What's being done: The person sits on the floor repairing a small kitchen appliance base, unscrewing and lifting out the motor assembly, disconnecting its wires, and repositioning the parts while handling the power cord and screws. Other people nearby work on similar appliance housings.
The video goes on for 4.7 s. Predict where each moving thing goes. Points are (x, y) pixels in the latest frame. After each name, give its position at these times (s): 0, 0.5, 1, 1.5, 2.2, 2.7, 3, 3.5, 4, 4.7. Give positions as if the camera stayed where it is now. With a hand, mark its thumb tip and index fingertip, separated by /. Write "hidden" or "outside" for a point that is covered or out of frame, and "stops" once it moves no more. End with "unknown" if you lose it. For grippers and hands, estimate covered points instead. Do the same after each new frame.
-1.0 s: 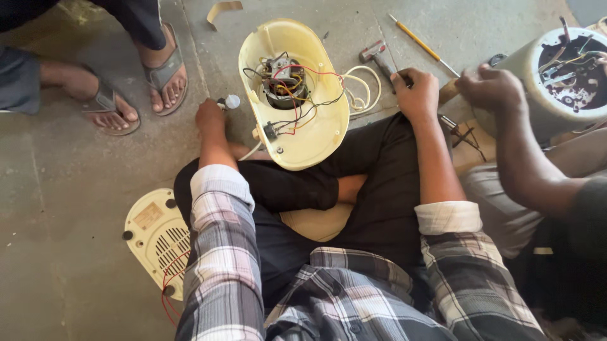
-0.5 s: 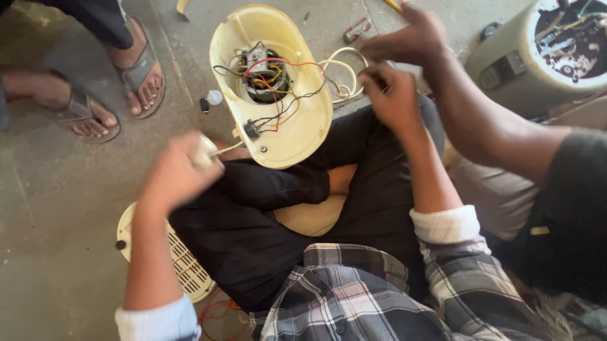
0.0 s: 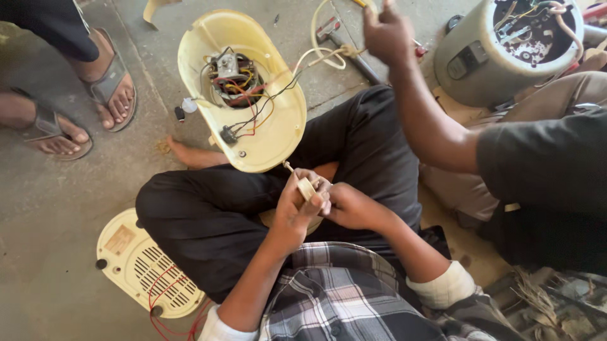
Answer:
cream appliance housing with motor: (242, 92) (237, 89) (220, 89) (249, 95) (256, 93) (278, 78) (271, 81) (272, 77) stops
white power cord with plug: (327, 55) (320, 87) (360, 101) (363, 95) (386, 58) stops
left hand: (318, 196)/(316, 186) (230, 148)/(233, 134) (217, 152)/(230, 140) (253, 159)/(248, 142) (243, 151)/(239, 136) (249, 128)/(247, 112) (247, 133)/(248, 121) (251, 132)/(254, 118) (251, 135)/(246, 131) (251, 128)/(259, 139)
right hand: (315, 212)/(315, 208) (369, 132)/(368, 127) (527, 40)/(534, 23) outside/(525, 4) (309, 126)/(300, 117) (323, 123)/(314, 109) (321, 122)/(316, 107) (318, 154)/(292, 156) (298, 134)/(285, 143) (310, 142)/(297, 145)

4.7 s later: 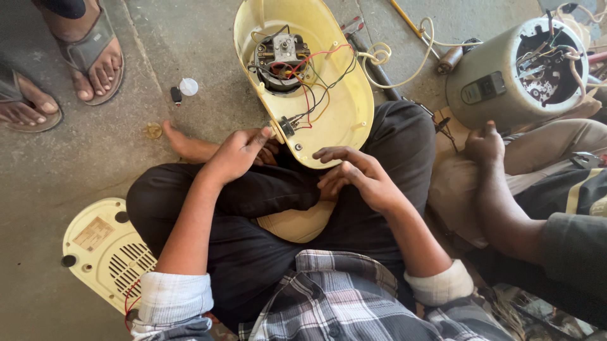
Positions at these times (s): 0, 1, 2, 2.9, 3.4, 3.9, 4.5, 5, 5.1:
cream appliance housing with motor: (303, 81) (304, 81) (304, 79) (304, 79) (310, 91) (301, 102) (299, 101) (309, 111) (308, 115)
left hand: (270, 131)/(273, 142) (272, 137)/(274, 139) (282, 144)/(273, 135) (265, 127)/(276, 142) (273, 142)/(266, 127) (274, 144)/(269, 150) (261, 137)/(272, 144) (252, 126)/(271, 143) (260, 123)/(273, 141)
right hand: (345, 162)/(323, 159) (364, 165)/(343, 161) (357, 153)/(342, 178) (344, 146)/(320, 160) (339, 148)/(317, 165) (334, 159)/(320, 168) (346, 148)/(322, 158) (352, 144)/(325, 149) (353, 143)/(325, 150)

